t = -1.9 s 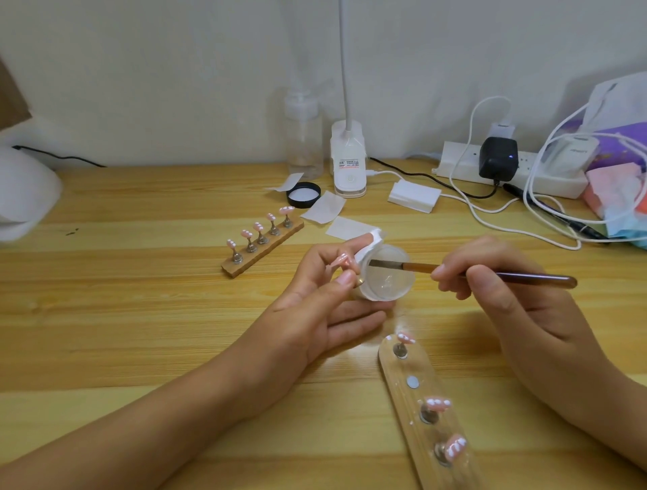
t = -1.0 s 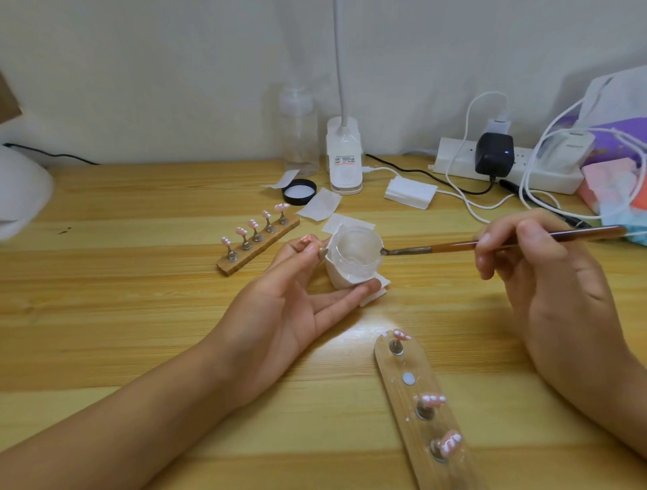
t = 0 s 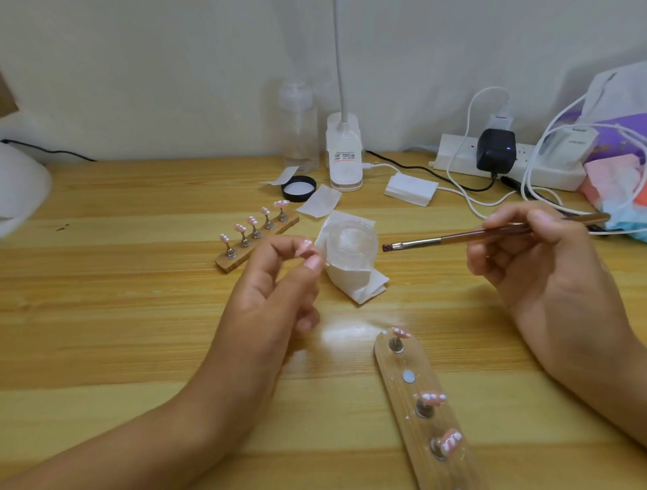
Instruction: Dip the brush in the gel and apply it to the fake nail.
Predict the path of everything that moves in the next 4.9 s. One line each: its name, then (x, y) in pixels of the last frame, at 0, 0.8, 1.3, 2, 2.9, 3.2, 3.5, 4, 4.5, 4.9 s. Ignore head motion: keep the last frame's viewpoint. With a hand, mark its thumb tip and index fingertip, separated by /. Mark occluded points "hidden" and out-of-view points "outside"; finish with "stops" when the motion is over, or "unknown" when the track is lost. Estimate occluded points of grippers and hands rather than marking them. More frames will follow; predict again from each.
brown-handled nail brush: (495, 232) (480, 255) (492, 252) (484, 247) (486, 248) (477, 253) (481, 249) (485, 253) (491, 252) (493, 250)
pink dotted fake nail on metal peg: (305, 249) (379, 297) (381, 296) (380, 298) (374, 283) (374, 291) (375, 292) (381, 298) (376, 287) (372, 281)
left hand: (323, 267)/(320, 261) (377, 314)/(381, 306) (378, 316)/(380, 312) (378, 310)/(388, 304) (364, 294)/(380, 291) (367, 297)/(380, 298) (367, 296)/(378, 301) (373, 303)/(380, 305) (375, 305)/(380, 303) (378, 304)/(375, 304)
right hand: (519, 218)/(492, 229) (483, 245)/(483, 251) (493, 243)/(491, 249) (490, 229)/(485, 245) (487, 239)/(482, 248) (477, 244)/(473, 254) (481, 236)/(475, 246) (481, 243)/(474, 256) (488, 243)/(480, 249) (497, 241)/(489, 247)

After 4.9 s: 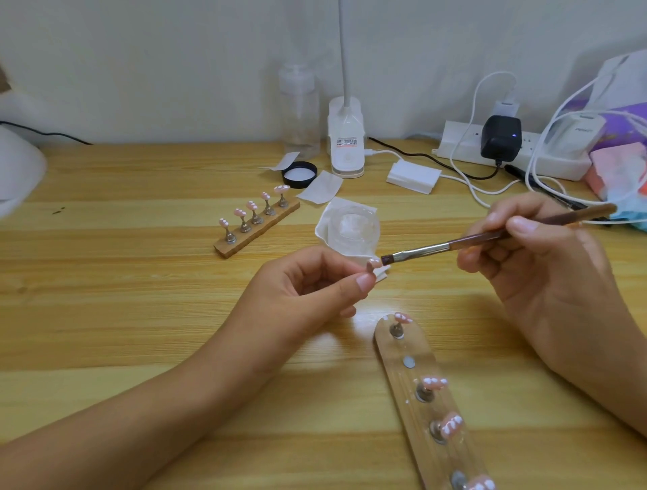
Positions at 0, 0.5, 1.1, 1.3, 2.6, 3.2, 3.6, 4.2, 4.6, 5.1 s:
brown-handled nail brush: (498, 234) (491, 227) (492, 223) (489, 226) (500, 219) (510, 215) (489, 226) (488, 237) (513, 229) (510, 217)
translucent gel jar wrapped in tissue: (351, 230) (351, 230) (351, 230) (351, 230) (351, 230) (351, 230) (365, 236) (378, 240) (361, 233) (352, 228)
pink dotted fake nail on metal peg: (374, 265) (368, 265) (424, 358) (420, 352) stops
pink dotted fake nail on metal peg: (432, 386) (432, 386) (432, 386) (432, 386) (447, 394) (307, 208) (336, 213) (367, 240) (339, 220) (370, 256)
left hand: (380, 288)/(377, 288) (374, 286)/(379, 270) (418, 364)/(410, 356) (414, 356)/(404, 355) (444, 385)/(452, 386) (318, 221)/(323, 217) (338, 232)/(342, 232) (363, 258)/(367, 255) (344, 239)/(348, 243) (368, 279)/(365, 279)
right hand: (502, 226)/(495, 231) (489, 218)/(483, 224) (492, 213)/(485, 220) (491, 217)/(480, 222) (497, 208)/(476, 213) (506, 213)/(486, 209) (475, 223)/(450, 229) (471, 233)/(449, 250) (506, 227)/(483, 243) (517, 211)/(491, 212)

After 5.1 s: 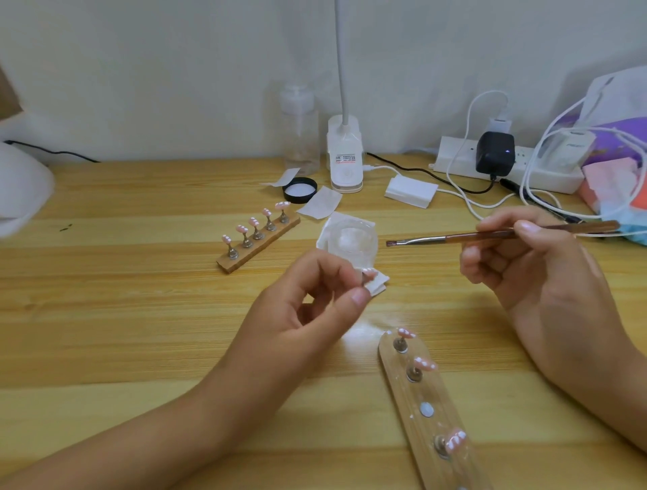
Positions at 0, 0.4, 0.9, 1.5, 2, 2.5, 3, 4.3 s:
brown-handled nail brush: (502, 234) (495, 253) (493, 259) (487, 260) (508, 255) (495, 262) (500, 261) (497, 246)
pink dotted fake nail on metal peg: (368, 275) (379, 295) (379, 297) (383, 304) (377, 293) (373, 295) (376, 292) (436, 394)
left hand: (366, 297)/(364, 296) (378, 310)/(380, 306) (375, 310)/(376, 309) (377, 316)/(384, 311) (374, 310)/(375, 305) (377, 314)/(368, 305) (375, 313)/(366, 306) (431, 385)/(412, 380)
right hand: (510, 228)/(483, 230) (489, 251)/(487, 253) (489, 262)/(476, 265) (489, 260)/(477, 261) (497, 257)/(499, 259) (492, 264)/(481, 259) (487, 264)/(474, 261) (491, 247)/(478, 242)

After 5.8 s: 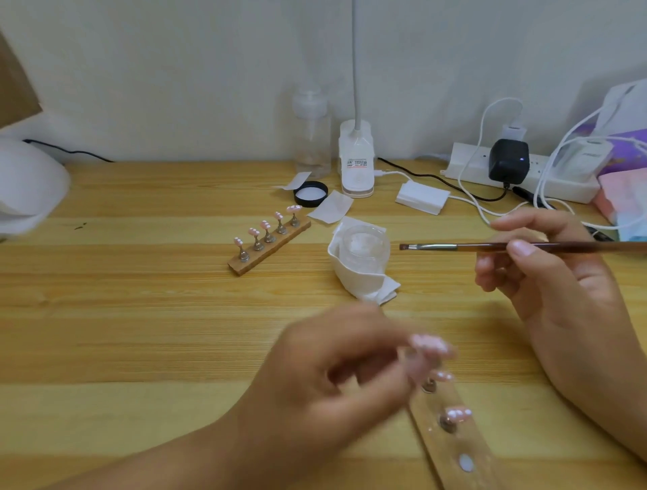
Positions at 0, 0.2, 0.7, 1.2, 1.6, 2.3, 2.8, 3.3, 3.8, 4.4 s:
brown-handled nail brush: (524, 248) (525, 242) (520, 251) (492, 276) (506, 263) (523, 250) (517, 243) (512, 261) (503, 270) (508, 272)
translucent gel jar wrapped in tissue: (361, 257) (361, 257) (366, 254) (394, 267) (381, 258) (372, 255) (366, 253) stops
pink dotted fake nail on metal peg: (429, 346) (335, 245) (322, 225) (364, 257) (350, 249) (336, 238) (376, 283) (389, 301) (391, 305) (392, 308)
left hand: (439, 376)/(453, 366) (355, 276)/(342, 274) (335, 235)/(340, 246) (368, 273)/(371, 278) (352, 264)/(358, 270) (343, 250)/(348, 259) (375, 305)/(374, 296) (385, 321)/(381, 317) stops
right hand: (511, 243)/(498, 229) (519, 242)/(499, 235) (514, 250)/(495, 239) (460, 276)/(436, 277) (481, 260)/(465, 272) (517, 248)/(499, 258) (508, 244)/(498, 242) (503, 253)/(489, 260) (496, 260)/(484, 272) (502, 271)/(483, 281)

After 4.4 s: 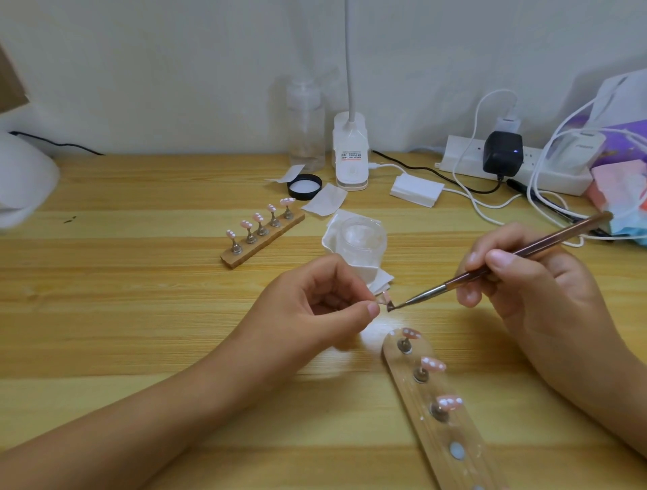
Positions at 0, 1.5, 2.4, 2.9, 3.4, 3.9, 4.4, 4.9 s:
brown-handled nail brush: (499, 262) (494, 268) (500, 238) (498, 237) (502, 227) (506, 230) (472, 255) (514, 235)
translucent gel jar wrapped in tissue: (358, 243) (358, 243) (358, 243) (358, 243) (358, 243) (358, 248) (381, 257) (369, 250)
pink dotted fake nail on metal peg: (384, 298) (372, 278) (463, 434) stops
pink dotted fake nail on metal peg: hidden outside outside (443, 398) (377, 285) (332, 227) (356, 239) (344, 233)
left hand: (379, 313)/(372, 311) (373, 296)/(374, 286) (454, 427)/(436, 427) unknown
right hand: (494, 260)/(475, 271) (492, 248)/(474, 269) (500, 217)/(488, 234) (495, 225)/(480, 229) (503, 232)/(474, 221) (511, 242)/(470, 223) (463, 262)/(425, 251) (517, 238)/(484, 236)

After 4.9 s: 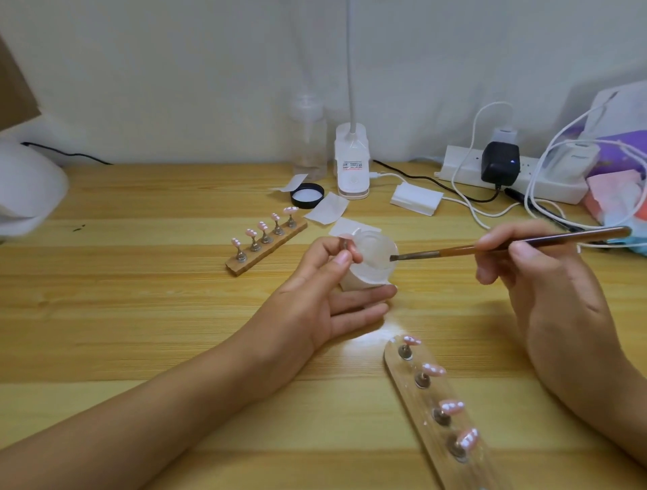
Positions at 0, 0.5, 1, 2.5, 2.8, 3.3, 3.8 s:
brown-handled nail brush: (510, 245) (504, 235) (495, 251) (487, 246) (481, 256) (478, 257) (467, 262)
pink dotted fake nail on metal peg: (347, 242) (355, 273) (378, 290) (375, 298) (386, 314) (391, 320) (391, 321)
left hand: (356, 254)/(362, 264) (359, 294)/(365, 289) (384, 311)/(385, 301) (369, 311)/(387, 312) (380, 321)/(394, 325) (379, 328)/(388, 331) (378, 329)/(386, 333)
right hand: (513, 247)/(481, 246) (515, 224)/(487, 221) (504, 244)/(482, 247) (488, 244)/(477, 241) (485, 245)/(478, 252) (481, 247)/(472, 253) (468, 253)/(462, 259)

